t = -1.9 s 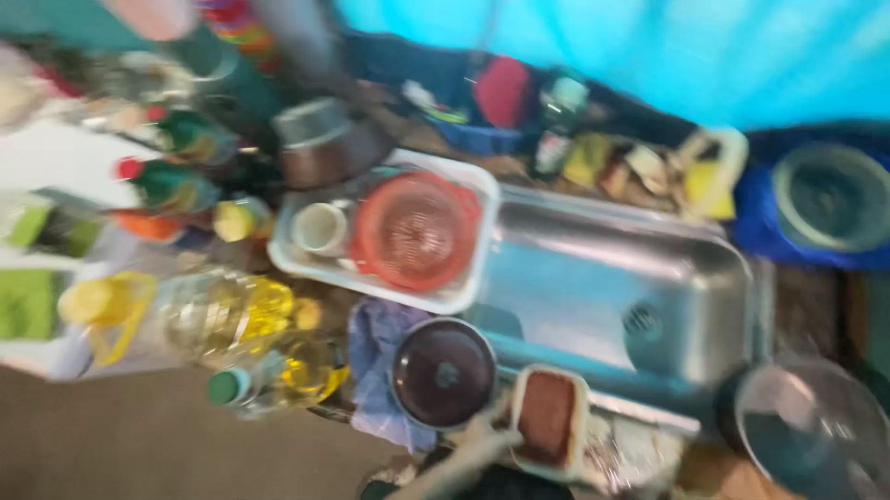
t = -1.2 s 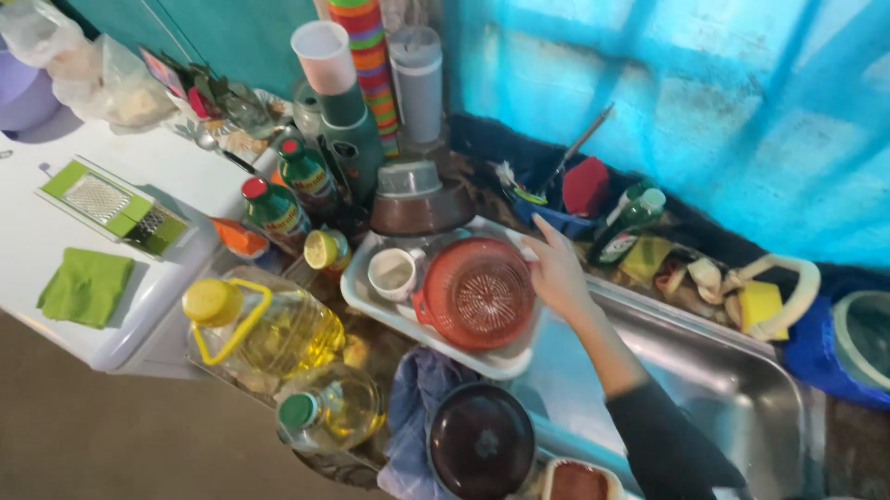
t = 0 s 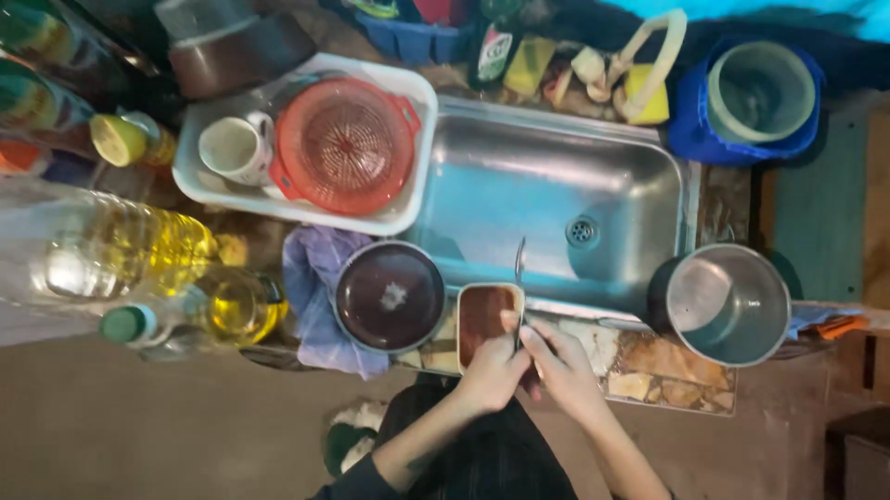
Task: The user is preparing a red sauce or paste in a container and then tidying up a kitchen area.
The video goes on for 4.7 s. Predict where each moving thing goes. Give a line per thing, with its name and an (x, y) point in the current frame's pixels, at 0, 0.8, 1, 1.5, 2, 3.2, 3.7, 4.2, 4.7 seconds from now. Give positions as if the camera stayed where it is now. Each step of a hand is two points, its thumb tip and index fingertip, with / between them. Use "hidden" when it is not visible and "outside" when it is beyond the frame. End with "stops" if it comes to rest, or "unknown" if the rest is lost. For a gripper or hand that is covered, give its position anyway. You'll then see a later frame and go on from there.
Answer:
metal spoon with black handle: (519, 294) (492, 330) (493, 327) (494, 330) (502, 334) (496, 346) (493, 339) (508, 359) (498, 355)
left hand: (532, 345)/(537, 359) (500, 379)/(450, 308) (501, 388)/(450, 308) stops
right hand: (529, 339)/(512, 323) (506, 373)/(500, 336) (508, 362)/(502, 339) (513, 378)/(506, 340) (516, 378)/(512, 348) (519, 381)/(506, 354) (516, 369)/(501, 344) (529, 396)/(516, 367) (523, 391)/(511, 369)

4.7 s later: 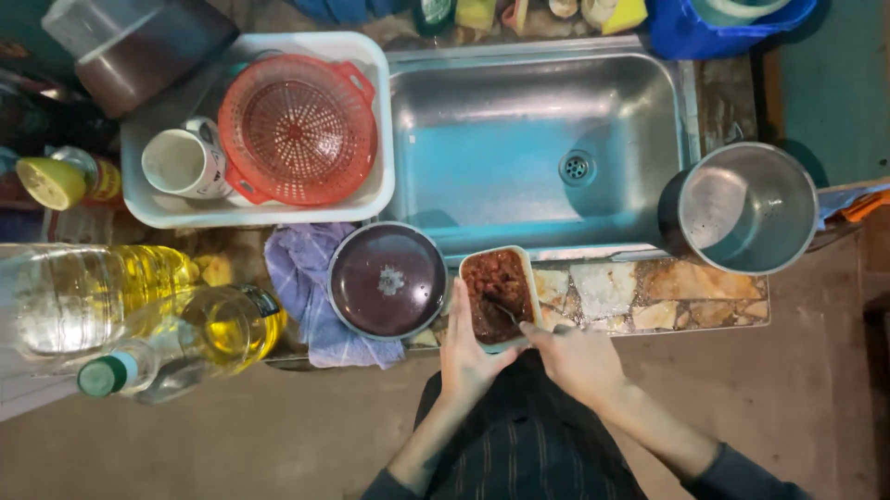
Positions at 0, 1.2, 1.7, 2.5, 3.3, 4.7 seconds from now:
metal spoon with black handle: (509, 314) (518, 314) (530, 314) (522, 307) (520, 310) (518, 297)
right hand: (542, 345)/(526, 325) (549, 344)/(529, 316) (554, 341)/(541, 315) (546, 340)/(534, 310) (547, 326)/(522, 307) (544, 311)/(527, 300)

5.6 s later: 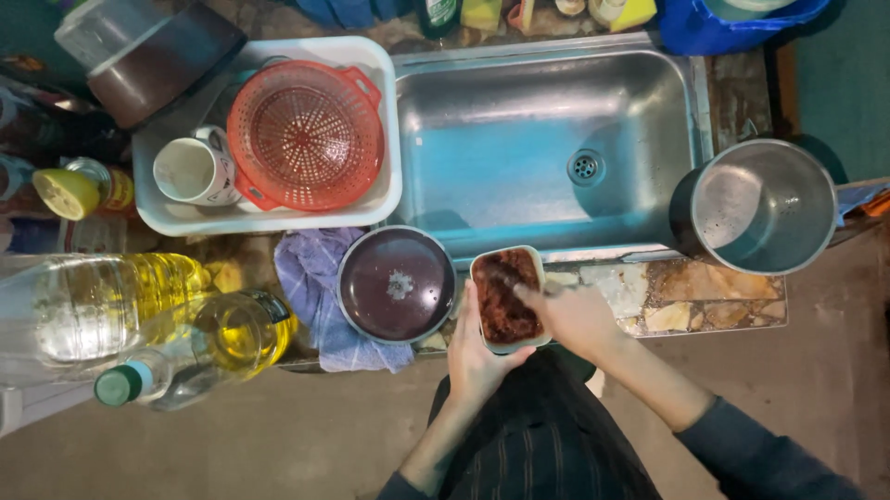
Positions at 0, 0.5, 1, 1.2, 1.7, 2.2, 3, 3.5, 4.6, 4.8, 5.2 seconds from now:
metal spoon with black handle: (513, 285) (528, 324) (528, 312) (538, 288) (527, 314) (538, 311) (541, 303) (517, 297) (538, 294) (535, 317) (530, 308)
right hand: (542, 309)/(520, 286) (547, 340)/(534, 328) (551, 337)/(537, 316) (563, 309)/(549, 283) (557, 337)/(535, 316) (551, 322)/(541, 308) (554, 313)/(551, 301) (531, 326)/(522, 307) (550, 310)/(547, 298) (546, 332)/(541, 323) (560, 319)/(537, 308)

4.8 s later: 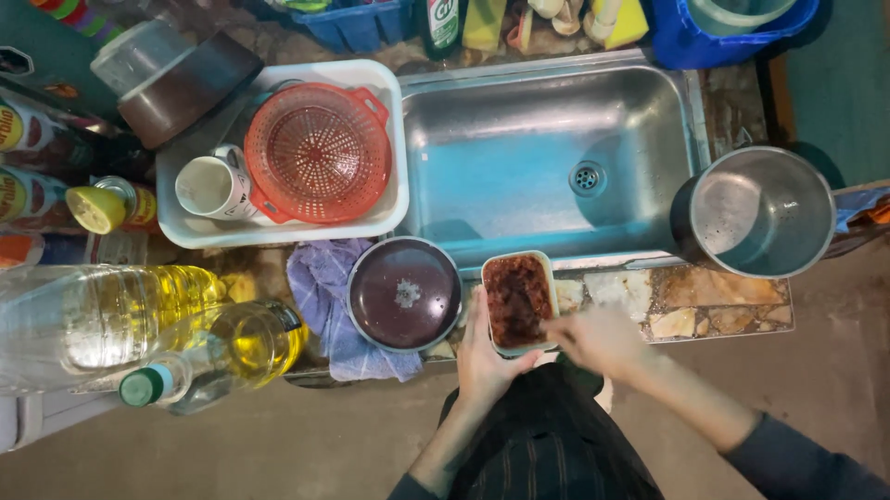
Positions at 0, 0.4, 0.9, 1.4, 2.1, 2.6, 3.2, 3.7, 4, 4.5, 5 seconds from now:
metal spoon with black handle: (540, 324) (535, 315) (545, 286) (559, 318) (559, 299) (554, 321) (552, 301) (558, 292) (561, 287) (563, 311) (565, 315)
left hand: (537, 357)/(476, 288) (539, 355)/(479, 287) (542, 357)/(487, 290) (543, 355)/(485, 288) (543, 352)/(486, 287) (546, 354)/(488, 288) stops
right hand: (551, 338)/(546, 330) (565, 325)/(541, 315) (568, 302)/(574, 303) (574, 313)/(581, 326) (572, 301)/(581, 304) (567, 326)/(578, 325) (557, 307)/(562, 288) (535, 313)/(533, 303) (578, 302)/(579, 299) (578, 313)/(587, 322) (576, 321)/(585, 325)

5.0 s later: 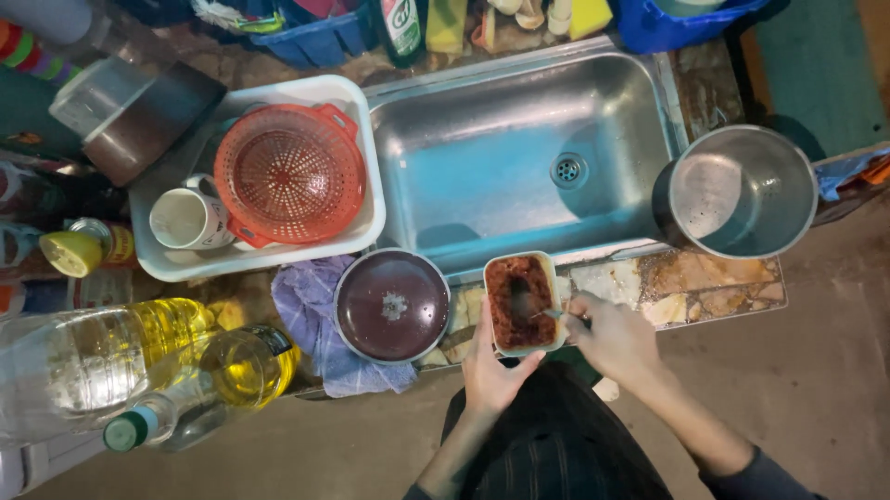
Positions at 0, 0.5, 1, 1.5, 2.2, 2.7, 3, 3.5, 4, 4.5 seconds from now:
metal spoon with black handle: (553, 314) (558, 335) (560, 284) (547, 291) (526, 284) (562, 333) (560, 309) (553, 312) (539, 325) (552, 268)
right hand: (564, 319)/(574, 323) (567, 340)/(573, 337) (573, 300)/(580, 298) (567, 306)/(572, 300) (557, 305)/(541, 287) (568, 331)/(569, 335) (579, 311)/(583, 313) (569, 318)/(579, 319) (549, 334)/(553, 323) (560, 285)/(561, 272)

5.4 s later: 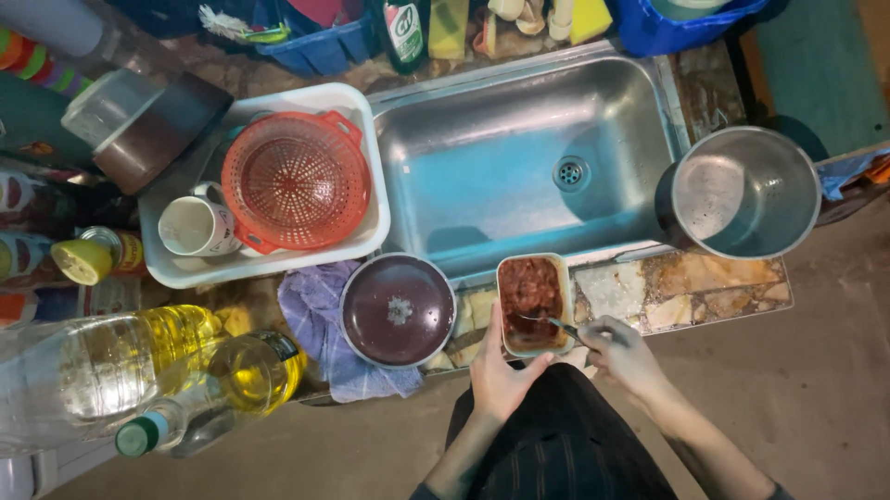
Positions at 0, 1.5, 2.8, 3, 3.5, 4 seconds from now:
metal spoon with black handle: (559, 324) (538, 334) (550, 340) (564, 301) (533, 279) (575, 325)
right hand: (581, 332)/(581, 336) (548, 349)/(554, 341) (568, 355)/(571, 346) (567, 311)/(572, 299) (545, 281)/(538, 270) (591, 313)/(595, 323)

